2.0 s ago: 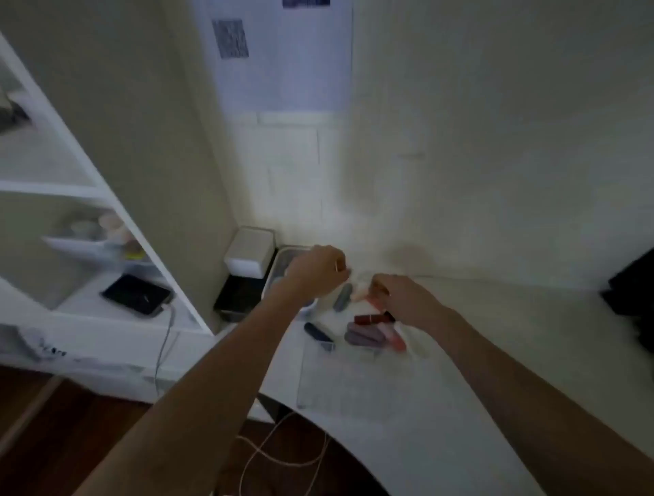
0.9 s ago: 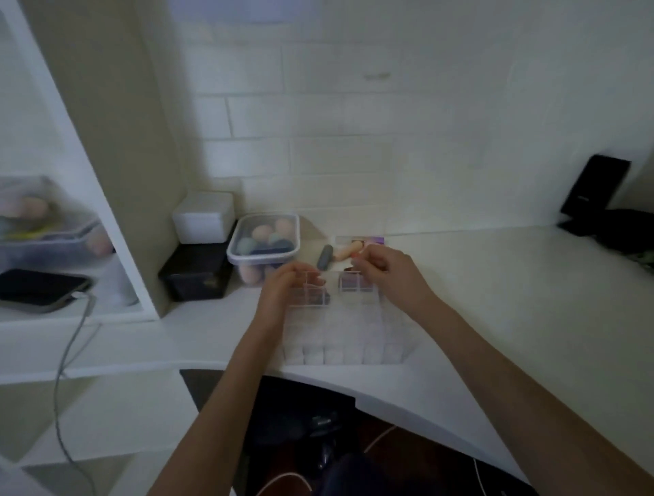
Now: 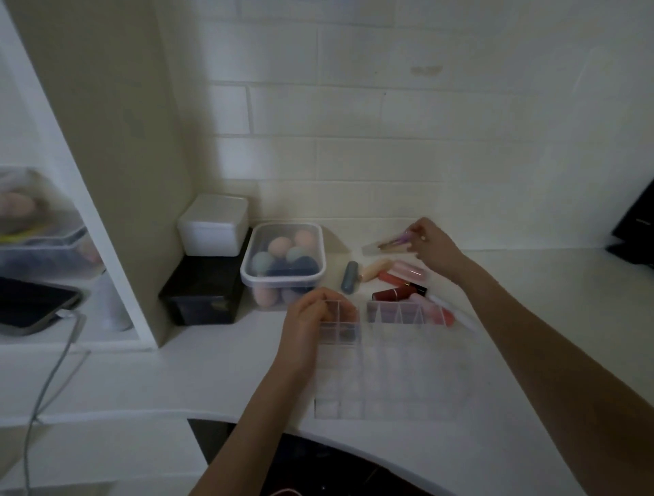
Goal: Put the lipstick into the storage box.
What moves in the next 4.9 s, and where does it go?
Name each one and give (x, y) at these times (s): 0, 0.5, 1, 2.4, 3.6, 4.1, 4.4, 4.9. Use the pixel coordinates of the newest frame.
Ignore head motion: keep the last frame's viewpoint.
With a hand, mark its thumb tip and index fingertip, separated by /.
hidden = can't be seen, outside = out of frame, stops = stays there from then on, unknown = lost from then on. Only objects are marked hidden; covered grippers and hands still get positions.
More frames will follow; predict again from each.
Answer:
clear compartment storage box: (388, 366) (391, 370) (391, 372) (392, 368) (394, 380) stops
tube with metallic purple cap: (390, 243) (369, 257) (338, 291) (334, 310) stops
peach lipstick tube: (374, 269) (374, 269) hidden (376, 272) (376, 309) (392, 271) (382, 283) (372, 295)
left hand: (327, 306)/(349, 311) (323, 306)/(339, 305) (306, 301)/(335, 301) (302, 297)/(319, 303) (305, 304)/(317, 313) (308, 305)/(324, 313) (313, 308)/(332, 310) (313, 308)/(332, 313)
right hand: (408, 233)/(407, 234) (372, 206)/(371, 219) (324, 258)/(326, 258) (369, 276)/(369, 272) (366, 311)/(340, 283) (393, 246)/(369, 228) (384, 258)/(362, 244) (366, 264)/(379, 263)

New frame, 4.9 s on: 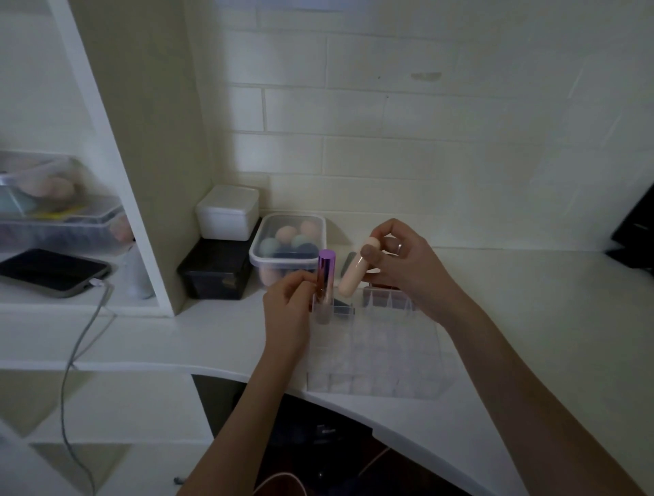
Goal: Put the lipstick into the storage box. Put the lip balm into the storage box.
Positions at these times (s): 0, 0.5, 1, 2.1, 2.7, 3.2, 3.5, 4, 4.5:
clear compartment storage box: (376, 347) (377, 351) (372, 348) (373, 347) (372, 347) (372, 345) (362, 353) (364, 349) (380, 344)
peach lipstick tube: (359, 268) (344, 297) (338, 295) stops
gray-blue lipstick tube: (346, 264) (346, 264) (346, 264) (368, 251) (372, 261) (355, 296) stops
mauve lipstick tube: hidden hidden hidden hidden hidden hidden hidden (384, 287) (383, 246)
left hand: (311, 285)/(328, 291) (311, 285)/(328, 288) (309, 286)/(317, 303) (306, 284)/(316, 300) (306, 282)/(316, 299) (305, 284)/(316, 301) (295, 286)/(305, 304) (298, 285)/(310, 303) (298, 261)/(305, 244)
right hand: (359, 247)/(371, 247) (331, 289)/(349, 278) (376, 252)/(362, 244) (374, 259)/(364, 239) (382, 253)/(374, 234) (387, 268)/(359, 260) (404, 287)/(390, 291) (398, 288)/(401, 286) (402, 238)/(393, 232)

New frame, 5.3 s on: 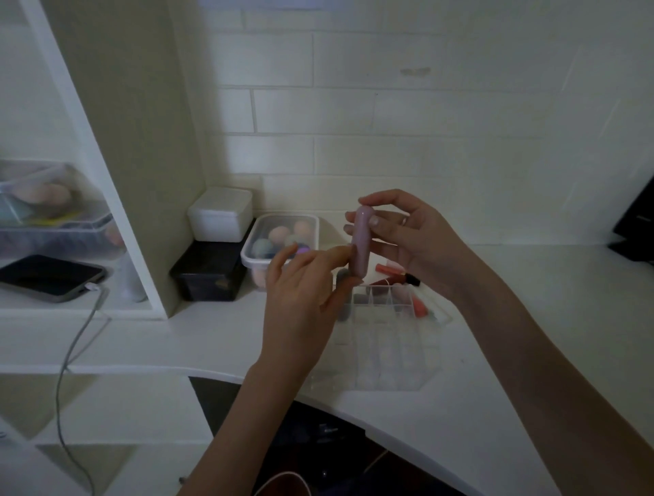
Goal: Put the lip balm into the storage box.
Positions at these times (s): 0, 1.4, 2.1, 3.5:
mauve lipstick tube: (361, 241) (363, 294) stops
gray-lavender lipstick tube: (376, 299) hidden (382, 254) (388, 270)
left hand: (354, 272)/(352, 250) (293, 292)/(313, 294) (294, 292)/(312, 299) (292, 287)/(306, 300)
right hand: (370, 222)/(360, 204) (390, 286)/(386, 283) (397, 241)/(388, 236) (394, 252)/(378, 243)

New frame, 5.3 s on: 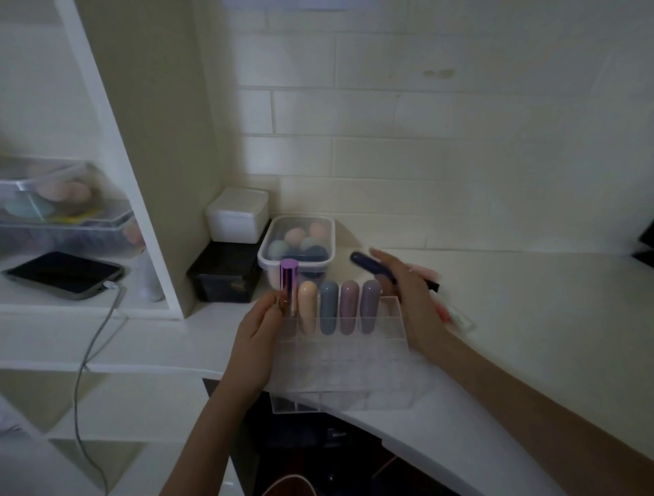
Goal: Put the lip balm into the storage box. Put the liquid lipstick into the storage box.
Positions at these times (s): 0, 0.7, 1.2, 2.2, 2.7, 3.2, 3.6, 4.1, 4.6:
clear compartment storage box: (340, 360) (373, 341) (372, 342) (372, 340) (367, 346) (366, 345) (368, 347) (367, 345) (355, 353)
navy lipstick tube: (372, 266) (434, 292) (449, 279) (412, 284) (417, 298) stops
white lip balm tube: (458, 317) hidden hidden hidden hidden (453, 292) (452, 274) (426, 267) (319, 300)
left hand: (282, 302)/(304, 304) (310, 290)/(322, 296) (304, 289)/(320, 297) (307, 287)/(318, 295) (303, 290)/(315, 297) (302, 291)/(316, 299) (300, 291)/(319, 297) (299, 292)/(316, 300) (297, 294)/(319, 293)
right hand: (379, 265)/(364, 262) (431, 295)/(420, 276) (462, 276)/(467, 262) (411, 277)/(409, 252) (461, 283)/(459, 265) (458, 296)/(442, 271) (455, 253)/(428, 248) (435, 249)/(434, 237) (312, 298)/(318, 282)

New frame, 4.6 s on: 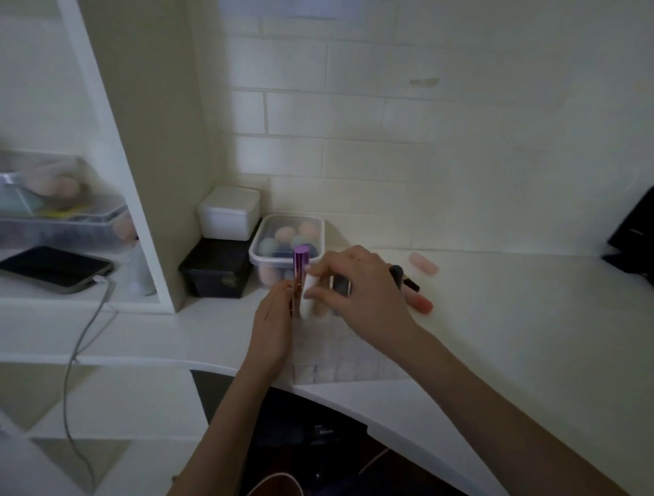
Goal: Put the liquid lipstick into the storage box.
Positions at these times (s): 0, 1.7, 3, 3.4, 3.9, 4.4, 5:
coral liquid lipstick with black cap: (409, 283) (409, 283) (409, 283) (406, 275) (412, 269) (349, 249) (320, 314)
right hand: (302, 291)/(308, 276) (358, 280)/(344, 259) (408, 268)/(405, 270) (412, 284)/(422, 282) (427, 257)/(428, 261) (356, 223)/(360, 212) (312, 294)/(318, 283)

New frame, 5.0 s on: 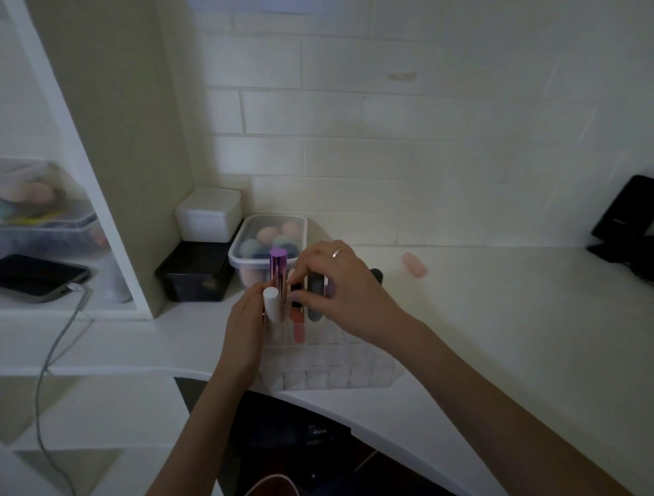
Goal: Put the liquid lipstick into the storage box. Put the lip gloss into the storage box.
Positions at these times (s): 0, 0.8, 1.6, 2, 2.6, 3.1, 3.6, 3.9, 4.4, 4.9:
dark red lip gloss tube: (368, 261) (368, 261) (368, 261) (368, 261) (368, 261) (368, 261) (365, 256) (363, 254) (360, 250) (325, 292)
right hand: (289, 296)/(295, 284) (329, 231)/(316, 226) (367, 281)/(348, 259) unknown

